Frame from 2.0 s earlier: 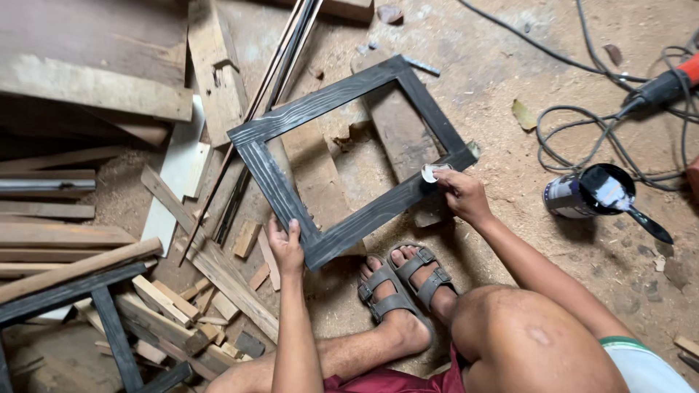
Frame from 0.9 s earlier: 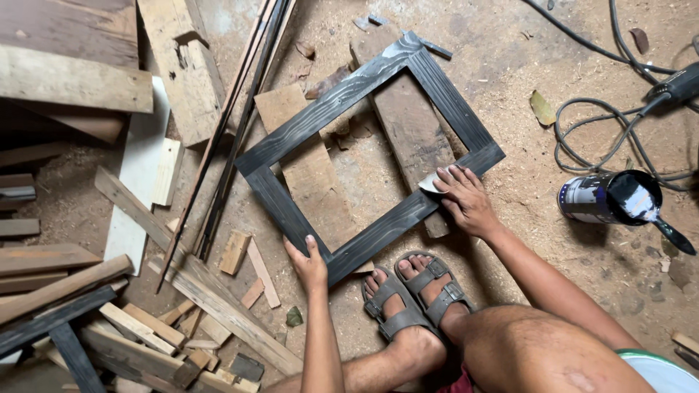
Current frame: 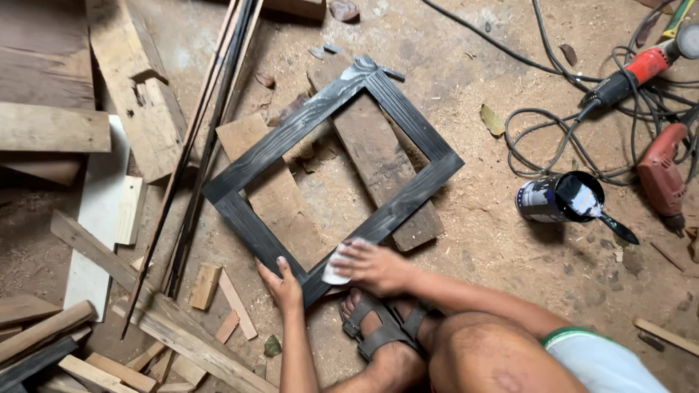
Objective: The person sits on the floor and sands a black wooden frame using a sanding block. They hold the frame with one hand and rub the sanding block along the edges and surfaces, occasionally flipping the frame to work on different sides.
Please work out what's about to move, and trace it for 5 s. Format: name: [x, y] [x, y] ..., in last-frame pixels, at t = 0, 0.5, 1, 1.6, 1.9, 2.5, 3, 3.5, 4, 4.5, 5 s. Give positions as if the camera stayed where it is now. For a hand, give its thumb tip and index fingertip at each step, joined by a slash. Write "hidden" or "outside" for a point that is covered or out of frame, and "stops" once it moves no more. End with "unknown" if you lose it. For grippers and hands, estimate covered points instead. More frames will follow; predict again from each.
black wooden frame: [333, 181] [340, 167] [352, 167] [345, 168] [352, 168] [355, 160] [357, 159] [364, 166] [363, 169] [366, 173] [363, 181]
folded sandpaper: [341, 264] [314, 284] [305, 294] [297, 300] [391, 210] [321, 290] [287, 247] [247, 218] [210, 154] [242, 194] [247, 167]
left hand: [280, 260]/[259, 261] [286, 259]/[257, 253] [293, 246]/[262, 247] [295, 246]/[256, 246] [283, 257]/[266, 237] [318, 308]/[291, 277] [331, 284]/[297, 273] [329, 292]/[291, 279] [328, 294]/[289, 282] [313, 259]/[271, 248] [311, 261]/[269, 241]
right hand: [354, 287]/[333, 279] [329, 305]/[308, 297] [318, 315]/[292, 312] [325, 317]/[294, 311] [404, 232]/[385, 218] [343, 303]/[324, 308] [311, 265]/[280, 265] [271, 233]/[235, 235] [241, 167]/[200, 154] [259, 217]/[227, 212] [250, 196]/[229, 181]

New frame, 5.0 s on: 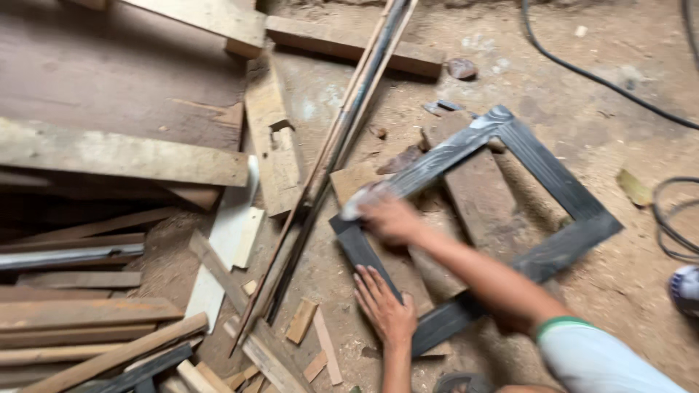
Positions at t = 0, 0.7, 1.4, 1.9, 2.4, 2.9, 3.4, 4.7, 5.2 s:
black wooden frame: [470, 227] [458, 231] [450, 235] [462, 237] [475, 227] [474, 215] [470, 224] [447, 232] [428, 211]
folded sandpaper: [363, 202] [393, 189] [493, 113] [490, 119] [387, 179] [343, 215] [360, 262] [503, 286] [619, 248]
left hand: [404, 301]/[369, 274] [397, 296]/[364, 276] [403, 291]/[366, 276] [392, 296]/[364, 283] [397, 293]/[368, 284] [397, 290]/[369, 277] [349, 302]/[366, 280] [462, 327]/[443, 292] [398, 300]/[394, 263]
right hand: [361, 229]/[345, 213] [416, 207]/[381, 198] [494, 131]/[492, 113] [491, 138]/[481, 120] [403, 212]/[374, 191] [349, 237]/[333, 225] [372, 280]/[356, 268] [508, 307]/[484, 286] [617, 264]/[613, 242]

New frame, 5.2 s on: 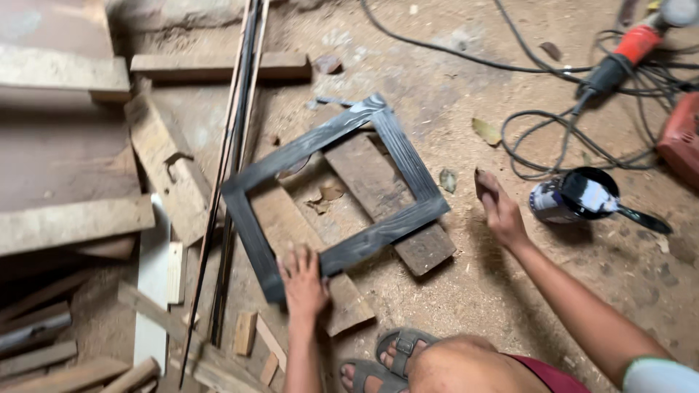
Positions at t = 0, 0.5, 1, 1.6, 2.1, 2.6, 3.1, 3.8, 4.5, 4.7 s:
black wooden frame: [335, 200] [319, 192] [312, 222] [313, 219] [318, 225] [317, 222] [319, 224] [313, 228] [314, 222] [311, 220]
folded sandpaper: [484, 187] [461, 194] [395, 250] [398, 268] [396, 234] [396, 214] [399, 254] [401, 165] [403, 288] [399, 170]
left hand: [330, 287]/[317, 256] [407, 249]/[387, 224] [365, 268]/[364, 283] [363, 267]/[364, 285] [367, 272]/[367, 288] stops
right hand: [485, 201]/[479, 183] [464, 210]/[454, 191] [426, 268]/[385, 256] [422, 278]/[398, 285] [420, 244]/[396, 253] [407, 225]/[384, 220] [409, 283]/[392, 272] [405, 182]/[385, 173] [424, 308]/[400, 312] [405, 187]/[393, 187]

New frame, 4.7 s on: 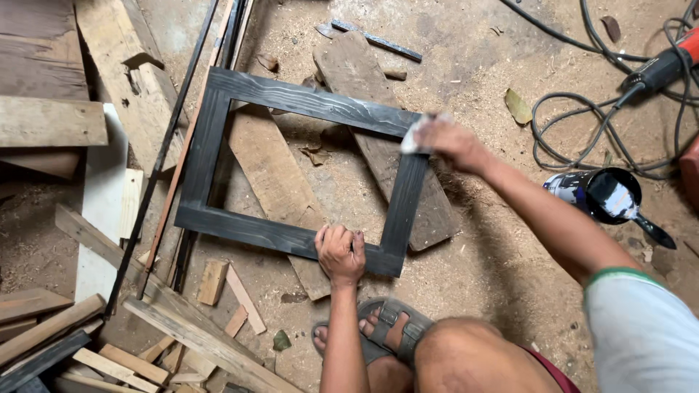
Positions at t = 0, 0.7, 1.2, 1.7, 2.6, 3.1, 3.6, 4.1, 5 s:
black wooden frame: [305, 170] [308, 170] [309, 177] [318, 175] [413, 164] [373, 165] [334, 156] [321, 125] [223, 299]
folded sandpaper: [421, 133] [399, 206] [479, 83] [505, 182] [476, 267] outside [316, 65] outside [308, 5]
left hand: [362, 238]/[354, 253] [361, 235]/[355, 250] [369, 251]/[356, 250] [373, 278]/[376, 242] [371, 312]/[369, 299] [345, 333]/[333, 294] [310, 323]/[298, 299] [309, 305]/[295, 295] unknown
right hand: [423, 154]/[408, 151] [417, 227]/[391, 225] [477, 93]/[470, 94] [524, 191]/[515, 186] [479, 308]/[466, 288] [464, 76]/[418, 73] [344, 152]/[310, 161] outside [355, 84]/[350, 130]

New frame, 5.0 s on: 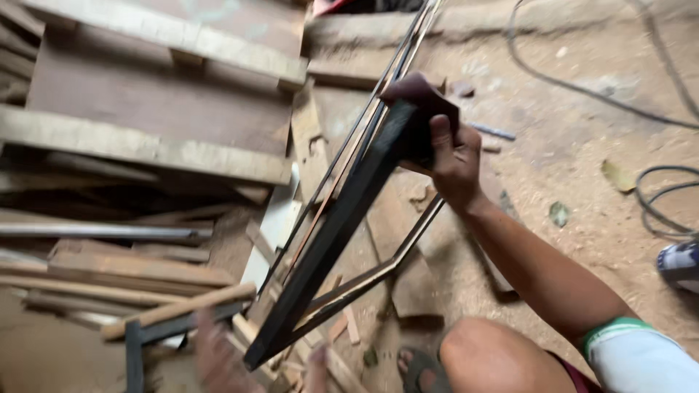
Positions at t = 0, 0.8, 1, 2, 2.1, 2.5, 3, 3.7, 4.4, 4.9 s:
black wooden frame: [360, 229] [455, 158] [475, 165] [469, 184] [489, 178] [476, 187] [478, 199] [459, 212] [466, 213] [488, 186]
folded sandpaper: [418, 100] [366, 190] [389, 192] [435, 198] [390, 239] [436, 192] [409, 227] [589, 71] [504, 160] [416, 232]
left hand: [340, 331]/[229, 319] [370, 256]/[346, 250] [398, 247]/[377, 255] [406, 262]/[390, 262] [421, 267]/[389, 258] [404, 266]/[391, 261] [367, 275]/[375, 256] [396, 269]/[380, 274] [402, 274]/[388, 268] [411, 269]/[397, 265]
right hand: [435, 127]/[434, 152] [383, 234]/[349, 215] [403, 228]/[380, 211] [444, 229]/[422, 220] [404, 274]/[388, 248] [452, 210]/[430, 213] [426, 253]/[399, 243] [569, 100]/[557, 89] [513, 175]/[496, 169] [431, 262]/[405, 249]

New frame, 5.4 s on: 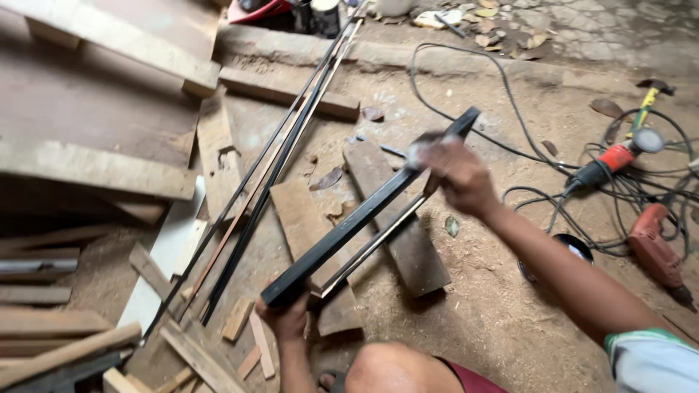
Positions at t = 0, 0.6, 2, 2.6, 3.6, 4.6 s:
black wooden frame: [371, 224] [379, 212] [412, 175] [406, 173] [336, 183] [303, 256]
folded sandpaper: [430, 151] [473, 122] [450, 125] [492, 81] [447, 88] [165, 334]
left hand: [311, 284]/[295, 286] [285, 294]/[272, 283] [367, 223]/[349, 218] [365, 222]/[346, 219] [271, 241]/[155, 233] [215, 347]/[159, 311]
right hand: [430, 164]/[415, 161] [470, 128]/[458, 125] [457, 156]/[429, 146] [477, 123]/[459, 106] [436, 123]/[441, 155] outside/[145, 352]

